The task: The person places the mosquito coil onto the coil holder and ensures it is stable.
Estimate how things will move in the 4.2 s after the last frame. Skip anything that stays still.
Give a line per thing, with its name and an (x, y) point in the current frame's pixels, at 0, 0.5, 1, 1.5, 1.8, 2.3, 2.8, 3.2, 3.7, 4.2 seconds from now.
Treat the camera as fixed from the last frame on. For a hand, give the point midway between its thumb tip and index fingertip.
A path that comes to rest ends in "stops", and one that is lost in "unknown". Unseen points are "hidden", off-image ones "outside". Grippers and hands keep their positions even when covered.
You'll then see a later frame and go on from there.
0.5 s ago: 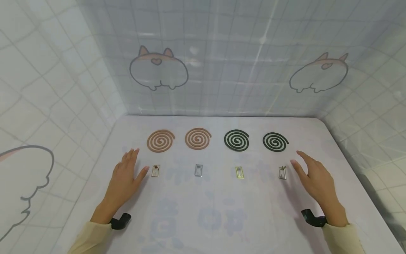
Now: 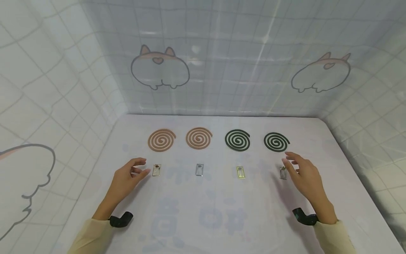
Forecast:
right hand: (282, 158) (277, 158) (271, 157) (263, 154) (257, 155) (248, 152) (234, 151) (222, 150) (203, 150) (185, 150)

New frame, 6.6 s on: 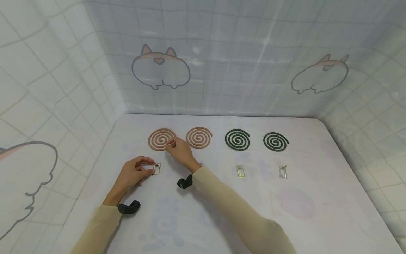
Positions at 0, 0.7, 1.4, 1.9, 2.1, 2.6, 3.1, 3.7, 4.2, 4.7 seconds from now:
brown mosquito coil: (162, 139) (162, 139) (162, 140) (162, 139) (162, 139) (162, 139) (162, 139) (162, 140) (156, 140) (155, 145)
right hand: (160, 145) (165, 138) (164, 140) (165, 139) (165, 139) (161, 136) (157, 140) (159, 139) (156, 140) (155, 145)

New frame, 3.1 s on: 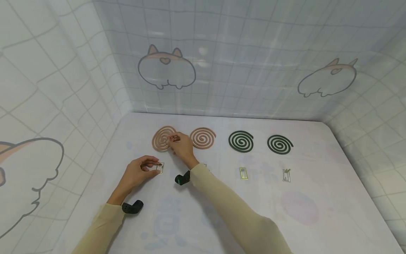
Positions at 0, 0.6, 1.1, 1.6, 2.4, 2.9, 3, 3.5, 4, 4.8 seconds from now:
brown mosquito coil: (166, 139) (166, 140) (160, 140) (159, 145) (158, 155) (158, 158) (158, 159) (158, 161) stops
left hand: (152, 167) (152, 167) (152, 167) (151, 167) (149, 168) (149, 166) stops
right hand: (161, 139) (163, 139) (160, 140) (159, 145) (158, 155) (159, 158) (159, 159) (160, 161) (160, 162) (155, 162)

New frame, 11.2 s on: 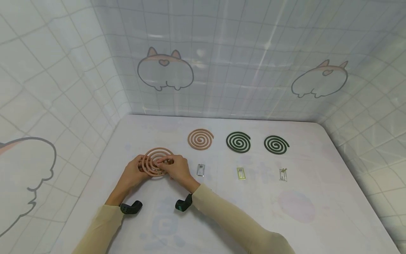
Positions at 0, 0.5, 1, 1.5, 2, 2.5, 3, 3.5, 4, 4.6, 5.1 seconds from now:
left hand: (145, 166) (145, 166) (143, 164) (143, 164) (135, 166) (130, 164) (140, 162) (162, 165) (183, 168) (191, 168) (193, 168)
right hand: (150, 165) (149, 165) (149, 164) (150, 164) (152, 164) (156, 162) (163, 156) (175, 151) (185, 147) (190, 145) (193, 144)

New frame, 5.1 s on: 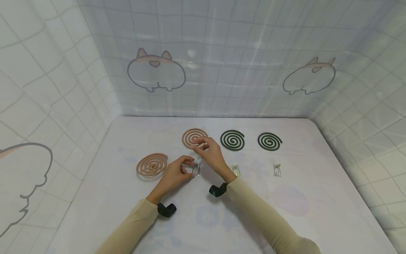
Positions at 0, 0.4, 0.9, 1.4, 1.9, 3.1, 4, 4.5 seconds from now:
right hand: (187, 145) (187, 144) (188, 143) (188, 143) (191, 141) (195, 137) stops

